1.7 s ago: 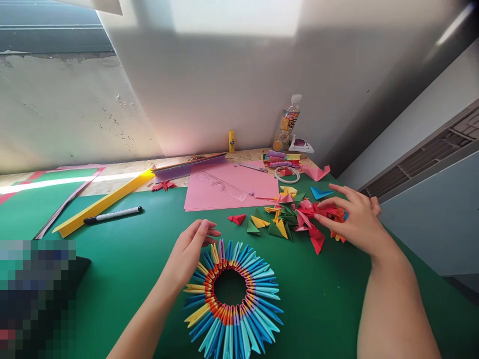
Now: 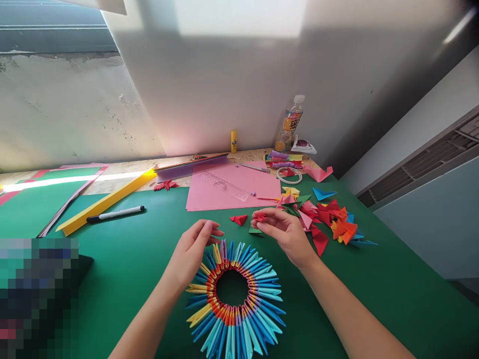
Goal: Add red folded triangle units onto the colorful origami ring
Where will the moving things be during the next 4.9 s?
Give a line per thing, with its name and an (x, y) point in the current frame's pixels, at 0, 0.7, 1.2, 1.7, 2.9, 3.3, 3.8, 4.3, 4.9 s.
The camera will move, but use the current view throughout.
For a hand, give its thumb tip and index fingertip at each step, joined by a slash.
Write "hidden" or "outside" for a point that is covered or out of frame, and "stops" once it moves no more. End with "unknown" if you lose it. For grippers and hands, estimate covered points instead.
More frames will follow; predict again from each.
red folded paper triangle: (259, 219) (260, 229) (253, 223) (254, 229) (253, 225) (249, 228) (238, 233) (236, 236) (234, 235)
left hand: (213, 221)/(221, 230) (215, 221)/(222, 230) (228, 234)/(228, 233) (231, 249)/(230, 241) (231, 255)/(232, 245) (232, 258)/(233, 247) stops
right hand: (257, 224)/(255, 216) (255, 228)/(263, 227) (255, 225)/(261, 219) (256, 223)/(260, 220) (260, 218)/(260, 217) (249, 227)/(251, 220) (240, 229)/(240, 223) stops

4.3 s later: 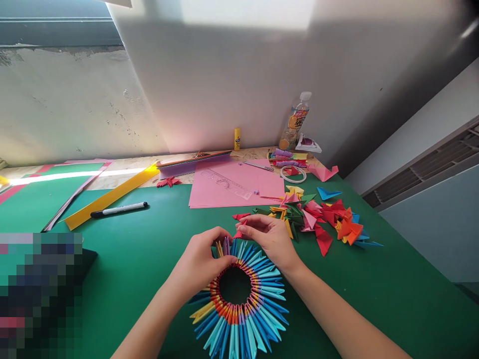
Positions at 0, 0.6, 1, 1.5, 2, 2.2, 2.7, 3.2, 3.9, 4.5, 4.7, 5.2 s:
red folded paper triangle: (239, 233) (237, 232) (237, 235) (242, 228) (243, 223) (247, 220) (249, 222) (249, 219) (245, 223) (247, 221) (245, 225) (243, 230)
right hand: (238, 227)/(240, 223) (240, 226)/(241, 223) (240, 237)/(241, 229) (243, 231)/(242, 229) (244, 227)/(246, 221) (244, 227)/(248, 220) (244, 229)/(249, 221) (256, 213)/(253, 215) (251, 216)/(250, 218) (253, 215)/(253, 215) (251, 216)/(248, 219) (241, 226)/(243, 225)

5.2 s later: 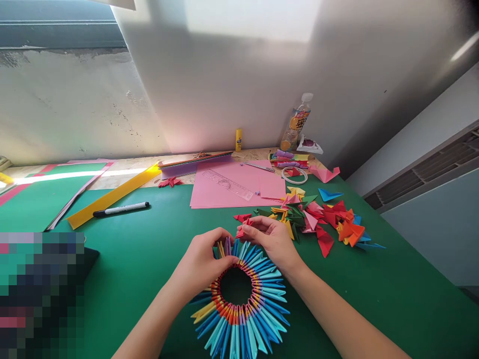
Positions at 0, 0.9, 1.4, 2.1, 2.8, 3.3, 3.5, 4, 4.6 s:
red folded paper triangle: (244, 230) (244, 233) (243, 233) (240, 232) (239, 237) (238, 242) stops
left hand: (236, 256)/(235, 247) (236, 256)/(236, 247) (236, 256)/(236, 248) (236, 254)/(237, 246) (234, 265)/(233, 250) stops
right hand: (242, 226)/(244, 225) (240, 229)/(243, 226) (239, 230)/(243, 226) (237, 236)/(238, 229) (236, 242)/(239, 233) (238, 237)/(239, 233) (239, 238)/(240, 235) (237, 241)/(240, 238) (237, 244)/(242, 241)

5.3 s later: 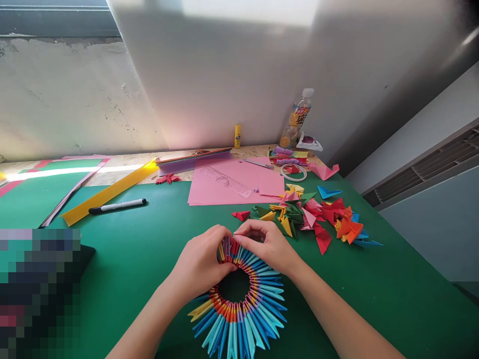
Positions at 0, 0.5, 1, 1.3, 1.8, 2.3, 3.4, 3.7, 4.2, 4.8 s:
red folded paper triangle: hidden hidden hidden hidden hidden (335, 208) (336, 207) (341, 197) (268, 211) (252, 213)
left hand: (231, 264)/(231, 248) (236, 263)/(232, 247) (235, 252)/(231, 249) (234, 253)/(233, 246) (229, 264)/(232, 245) (229, 264)/(232, 246) (236, 258)/(232, 247) stops
right hand: (235, 239)/(238, 242) (235, 237)/(235, 239) (237, 236)/(230, 236) (238, 237)/(229, 237) (237, 237)/(233, 239) (238, 238)/(233, 240) (341, 204)/(339, 201) (346, 195)/(340, 195) (270, 206)/(272, 199) (259, 217)/(257, 218)

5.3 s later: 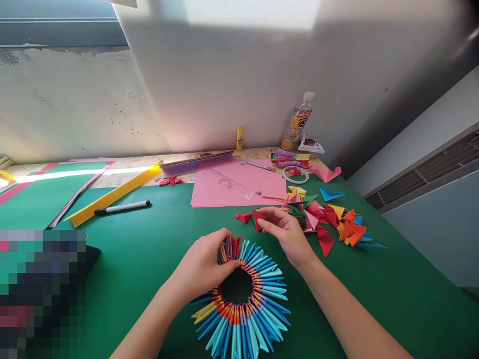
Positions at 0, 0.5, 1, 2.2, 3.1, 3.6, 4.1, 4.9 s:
left hand: (240, 260)/(236, 248) (240, 259)/(236, 249) (240, 259)/(236, 248) (239, 260)/(236, 248) (239, 260)/(236, 249) (239, 259)/(236, 249) (238, 260)/(241, 239) (239, 258)/(242, 239)
right hand: (257, 219)/(258, 212) (254, 225)/(256, 217) (254, 226)/(249, 224) (249, 234)/(253, 228) (256, 224)/(265, 224) (260, 215)/(261, 212) (257, 218)/(255, 217) (253, 224)/(253, 223)

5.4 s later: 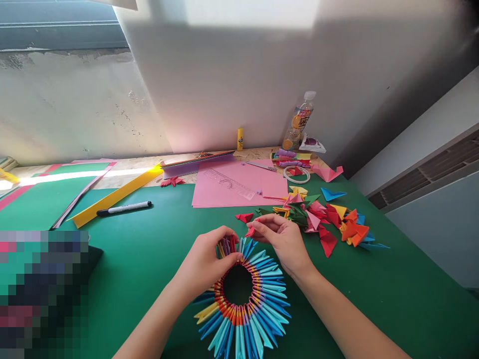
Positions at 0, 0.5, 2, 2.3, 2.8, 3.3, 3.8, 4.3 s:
right hand: (253, 224)/(254, 223) (250, 224)/(253, 224) (249, 225)/(250, 224) (250, 226)/(251, 224) (248, 227)/(251, 226) (247, 227)/(250, 226) (245, 227)/(247, 225) (244, 229)/(243, 223)

